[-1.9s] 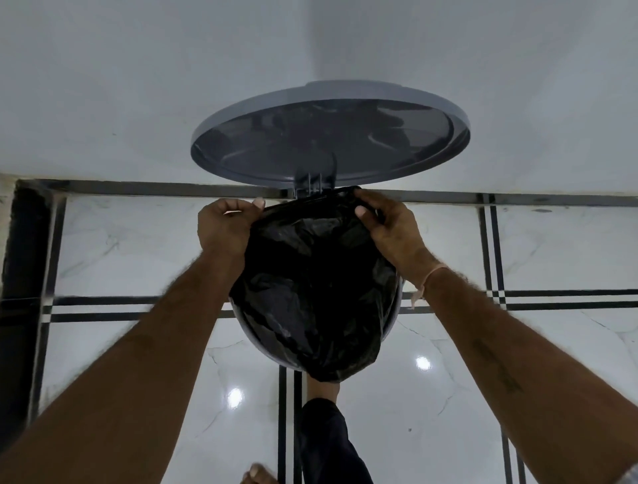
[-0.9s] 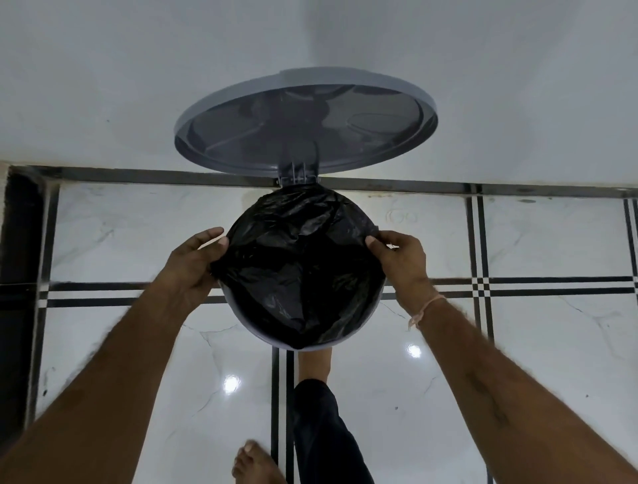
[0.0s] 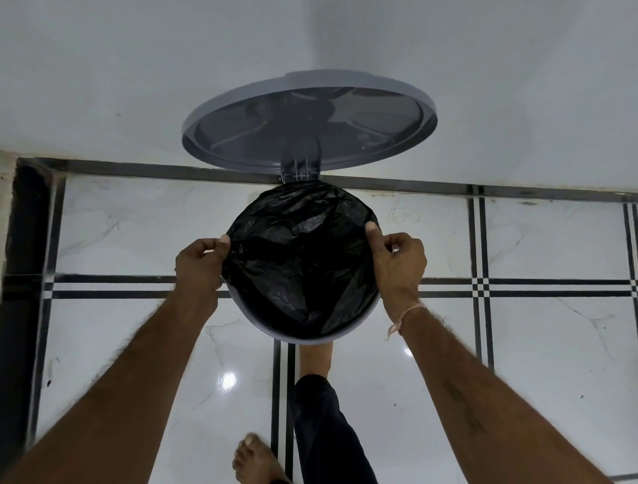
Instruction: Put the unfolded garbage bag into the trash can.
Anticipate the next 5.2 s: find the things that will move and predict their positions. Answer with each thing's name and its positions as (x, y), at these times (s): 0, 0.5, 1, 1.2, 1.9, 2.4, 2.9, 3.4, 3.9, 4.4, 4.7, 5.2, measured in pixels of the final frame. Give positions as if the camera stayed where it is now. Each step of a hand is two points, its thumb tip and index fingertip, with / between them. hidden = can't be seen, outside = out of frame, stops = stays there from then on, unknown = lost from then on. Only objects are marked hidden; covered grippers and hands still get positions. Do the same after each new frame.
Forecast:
black garbage bag: (302, 257) (305, 253) (307, 255) (302, 240) (309, 232) (309, 253) (307, 257) stops
left hand: (228, 233)/(229, 245) (216, 235)/(223, 250) (217, 244)/(222, 265) (207, 218)/(216, 236) (231, 237)/(245, 237) (227, 266)/(235, 263) (213, 276)/(230, 283) (226, 297)/(239, 299) (257, 323)/(261, 320) (269, 326)/(269, 317) (255, 310)/(261, 308) (240, 283)/(242, 285)
right hand: (372, 222)/(378, 246) (389, 237)/(389, 249) (392, 247)/(398, 250) (392, 231)/(383, 228) (395, 197)/(370, 229) (379, 255)/(380, 255) (385, 286)/(392, 289) (365, 292)/(383, 291) (362, 318)/(368, 323) (362, 322)/(354, 324) (381, 311)/(360, 313) (383, 275)/(375, 280)

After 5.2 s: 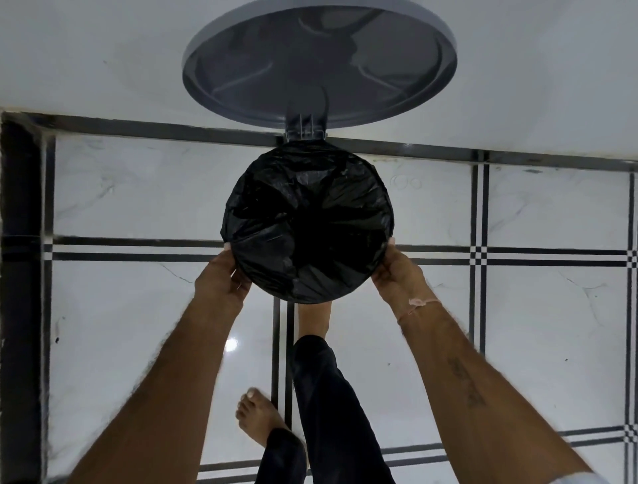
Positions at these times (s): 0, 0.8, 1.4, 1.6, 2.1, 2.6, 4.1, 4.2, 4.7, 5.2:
left hand: (239, 244)/(241, 247) (239, 172)/(245, 187) (269, 147)/(268, 162) (273, 146)/(269, 157) (247, 143)/(254, 154) (235, 173)/(250, 175) (232, 175)/(246, 196) (233, 173)/(248, 192) (253, 147)/(257, 179) (265, 152)/(263, 163)
right hand: (382, 239)/(374, 244) (372, 171)/(367, 187) (348, 143)/(352, 157) (343, 144)/(341, 155) (363, 143)/(354, 163) (375, 159)/(375, 168) (329, 166)/(321, 179) (326, 173)/(321, 180) (356, 136)/(359, 156) (359, 170)/(355, 171)

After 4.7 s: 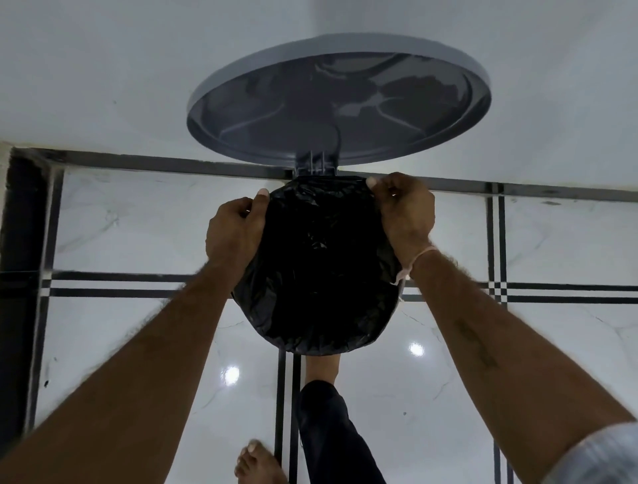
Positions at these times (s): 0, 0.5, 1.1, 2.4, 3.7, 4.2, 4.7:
left hand: (262, 186)/(266, 217) (275, 189)/(272, 200) (264, 189)/(268, 213) (240, 208)/(257, 208) (253, 318)/(270, 317) (257, 325)/(276, 323) (264, 319)/(281, 313)
right hand: (371, 174)/(374, 193) (373, 206)/(369, 208) (386, 217)/(387, 221) (405, 270)/(400, 271) (401, 304)/(387, 305) (390, 310)/(375, 308) (380, 320)/(366, 320)

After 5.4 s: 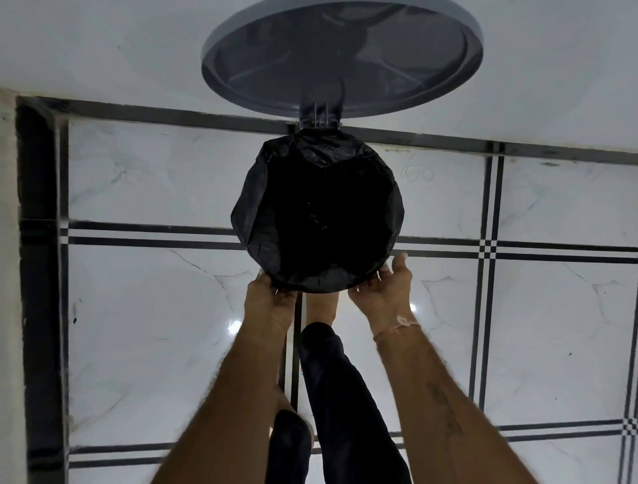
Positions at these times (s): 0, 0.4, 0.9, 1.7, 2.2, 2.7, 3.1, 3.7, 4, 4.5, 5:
left hand: (271, 270)/(280, 261) (250, 238)/(261, 242) (239, 214)/(254, 226) (235, 180)/(248, 195) (256, 170)/(262, 170) (270, 135)/(277, 150) (284, 126)/(278, 139) (290, 136)/(292, 146) (284, 128)/(282, 146) (250, 140)/(263, 166) (246, 153)/(240, 188)
right hand: (397, 251)/(368, 251) (396, 230)/(383, 232) (404, 216)/(383, 223) (397, 179)/(380, 195) (377, 148)/(368, 172) (357, 136)/(355, 153) (356, 137)/(354, 141) (341, 134)/(345, 145) (341, 134)/(346, 147) (345, 131)/(345, 153) (347, 129)/(348, 151)

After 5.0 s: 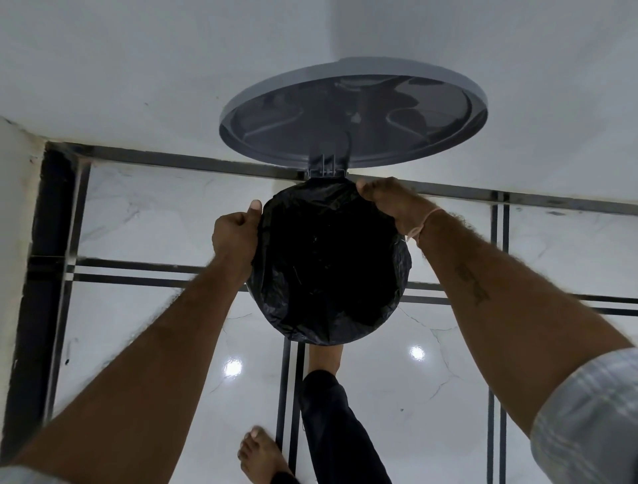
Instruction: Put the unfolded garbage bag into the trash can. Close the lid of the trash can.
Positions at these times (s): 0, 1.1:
black garbage bag: (329, 261) (341, 267)
gray trash can lid: (353, 114) (362, 126)
left hand: (256, 201)/(248, 235) (250, 75)/(245, 111)
right hand: (355, 180)/(356, 201) (469, 94)/(451, 114)

